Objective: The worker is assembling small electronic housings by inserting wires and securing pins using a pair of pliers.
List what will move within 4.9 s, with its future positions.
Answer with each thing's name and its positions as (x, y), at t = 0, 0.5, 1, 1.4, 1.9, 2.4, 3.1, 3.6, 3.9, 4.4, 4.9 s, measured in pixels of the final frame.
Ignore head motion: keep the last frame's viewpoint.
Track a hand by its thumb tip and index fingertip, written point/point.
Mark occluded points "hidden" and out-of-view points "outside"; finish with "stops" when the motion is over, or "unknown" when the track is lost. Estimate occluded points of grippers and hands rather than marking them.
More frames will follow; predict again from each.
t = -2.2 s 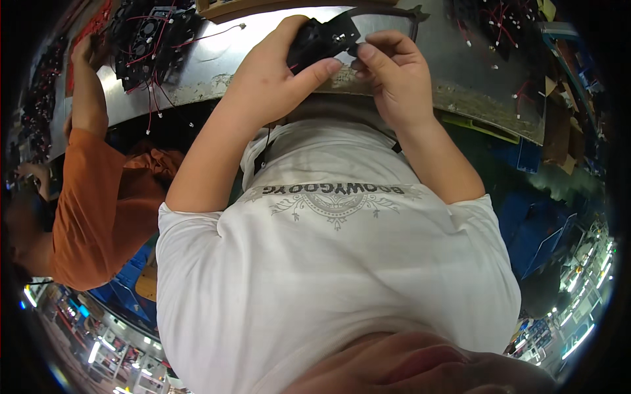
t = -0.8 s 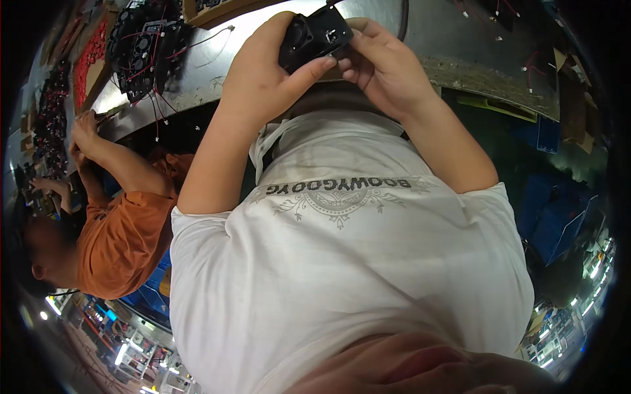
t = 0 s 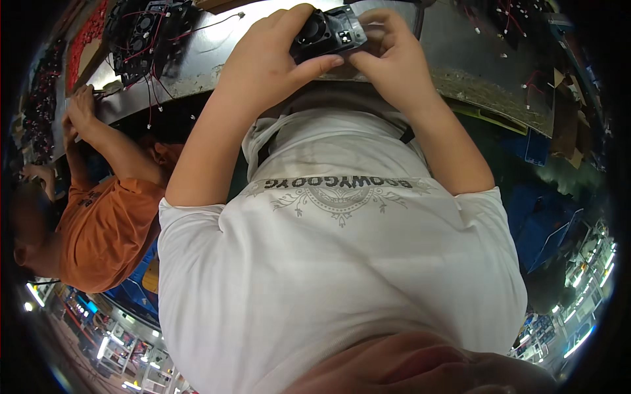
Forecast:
black fan housing with wires: (321, 32) (318, 35) (314, 35) (320, 38) (335, 35) (336, 34) (330, 34) (328, 32) (337, 31) stops
pliers with dark red handles: (419, 10) (419, 10) (419, 10) (419, 10) (419, 10) (419, 10) (419, 10) (433, 14) (442, 18) (431, 2) (421, 6)
left hand: (332, 59)/(314, 15) (326, 61)/(308, 18) (322, 65)/(317, 17) (332, 61)/(320, 15) (347, 61)/(328, 21) (348, 57)/(330, 19) (337, 58)/(328, 15) (335, 56)/(321, 16) (340, 55)/(328, 17) (339, 57)/(322, 23) (340, 58)/(324, 24)
right hand: (346, 52)/(346, 29) (349, 47)/(355, 33) (351, 44)/(345, 35) (353, 39)/(353, 34) outside outside (383, 59)/(362, 3) (403, 113)/(394, 54) (552, 23)/outside outside (521, 3)/outside

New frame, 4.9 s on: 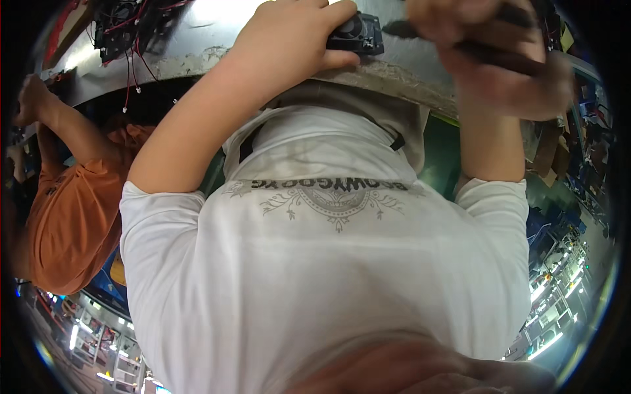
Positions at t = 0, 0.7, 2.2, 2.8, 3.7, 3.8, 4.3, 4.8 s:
black fan housing with wires: (349, 33) hidden (353, 37) (353, 35) (344, 35) (287, 11) outside outside
pliers with dark red handles: (463, 37) (424, 44) (430, 37) (432, 43) (426, 49) (478, 64) (421, 10) (421, 10)
right hand: (570, 85)/(443, 11) (540, 83)/outside (495, 70)/(391, 50) (531, 54)/(479, 2) (517, 62)/(489, 35) (522, 108)/(504, 47) (484, 28)/(493, 22) (367, 108)/(376, 101)

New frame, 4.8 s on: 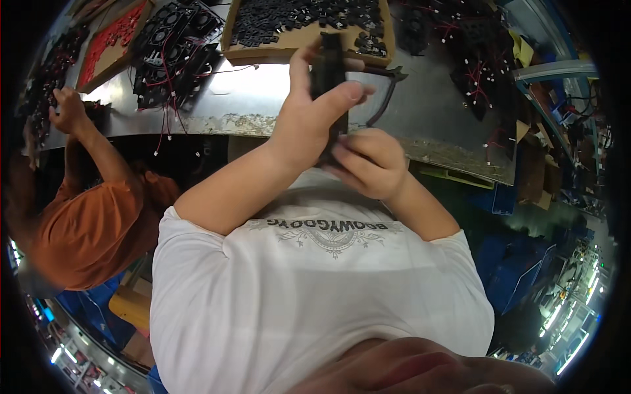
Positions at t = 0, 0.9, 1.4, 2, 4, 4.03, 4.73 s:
black fan housing with wires: (329, 97) (315, 99) (311, 104) (328, 107) (310, 98) (309, 99) (327, 105)
pliers with dark red handles: (388, 79) (388, 79) (388, 79) (388, 79) (388, 79) (388, 79) (375, 101)
left hand: (357, 94)/(330, 49) (322, 131)/(308, 76) (317, 128)/(314, 82) (324, 127)/(329, 85) (310, 124)/(315, 80) (307, 123)/(310, 80) (326, 126)/(331, 86)
right hand: (340, 159)/(344, 151) (337, 118)/(354, 97) (339, 120)/(348, 101) (305, 49)/(301, 41) (363, 118)/(359, 84) (363, 119)/(361, 85) (438, 79)/(366, 78)

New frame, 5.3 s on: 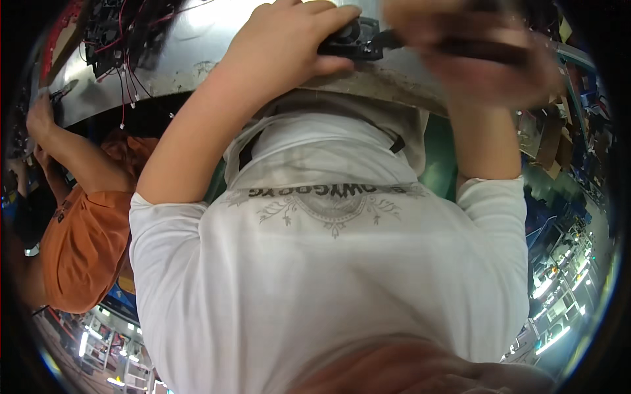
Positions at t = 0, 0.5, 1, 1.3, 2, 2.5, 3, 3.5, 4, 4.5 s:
black fan housing with wires: (345, 37) (346, 43) (340, 46) (348, 48) (349, 51) (338, 50) (346, 51) (341, 51) (340, 45) outside
pliers with dark red handles: (444, 41) (444, 44) (413, 54) (429, 63) (421, 72) (441, 71) (428, 60) (422, 90) (430, 70) (496, 68)
left hand: (340, 66)/(345, 21) (340, 69)/(346, 17) (338, 66)/(341, 15) (337, 63)/(343, 14) (339, 72)/(355, 24) (344, 72)/(359, 41) (333, 71)/(351, 18) (331, 72)/(342, 18) (335, 75)/(344, 19) outside
right hand: (579, 100)/(474, 9) (569, 84)/outside (555, 103)/outside (534, 95)/(466, 2) (530, 149)/(431, 3) (527, 85)/(388, 73) (548, 93)/outside (522, 139)/(480, 61) (540, 103)/(494, 42) (477, 128)/(511, 42)

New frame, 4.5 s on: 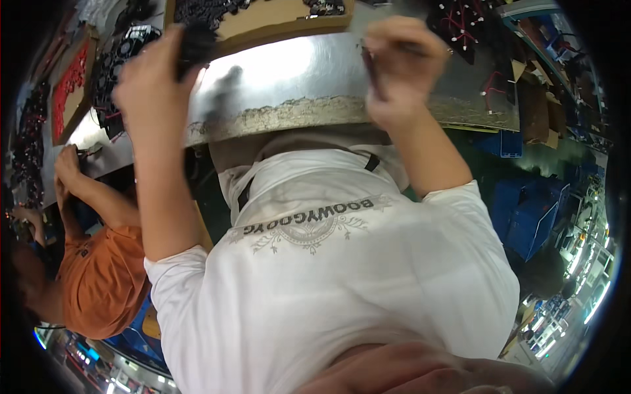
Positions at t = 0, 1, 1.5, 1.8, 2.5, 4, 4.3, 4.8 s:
black fan housing with wires: (191, 49) (120, 105) (120, 105) (120, 105) hidden hidden hidden hidden
black fan housing with wires: hidden (314, 95) (288, 95) (279, 88) (286, 90) (278, 92) (280, 87) (287, 87)
pliers with dark red handles: (380, 61) (330, 53) stops
left hand: (196, 68)/(174, 29) (289, 54)/(319, 68) (301, 120)/(264, 76) (285, 108)/(268, 71) (301, 119)/(266, 75) (287, 113)/(273, 67) (289, 110)/(276, 66) (292, 108)/(282, 62)
right hand: (404, 118)/(411, 30) (335, 138)/(328, 141) outside (278, 0)/(280, 1) (312, 106)/(314, 80) (310, 100)/(304, 73) (305, 90)/(300, 78) (255, 36)/(252, 29)

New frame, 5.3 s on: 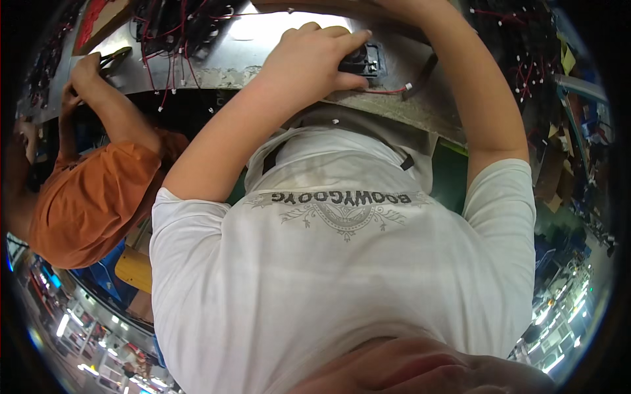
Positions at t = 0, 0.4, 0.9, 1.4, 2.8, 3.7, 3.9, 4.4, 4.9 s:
black fan housing with wires: (354, 58) (360, 61) (358, 61) (357, 61) (358, 61) (357, 64) (357, 62) (363, 63) (377, 69)
pliers with dark red handles: (424, 54) (424, 54) (424, 54) (424, 54) (424, 54) (424, 54) (425, 51) (476, 90) (475, 83)
right hand: outside (387, 72)/(383, 55) (384, 74)/(384, 65) (385, 81)/(380, 61) (385, 69)/(378, 54) (380, 79)/(363, 47) (400, 93)/(393, 39) (505, 115)/(478, 67) (565, 124)/(477, 62)

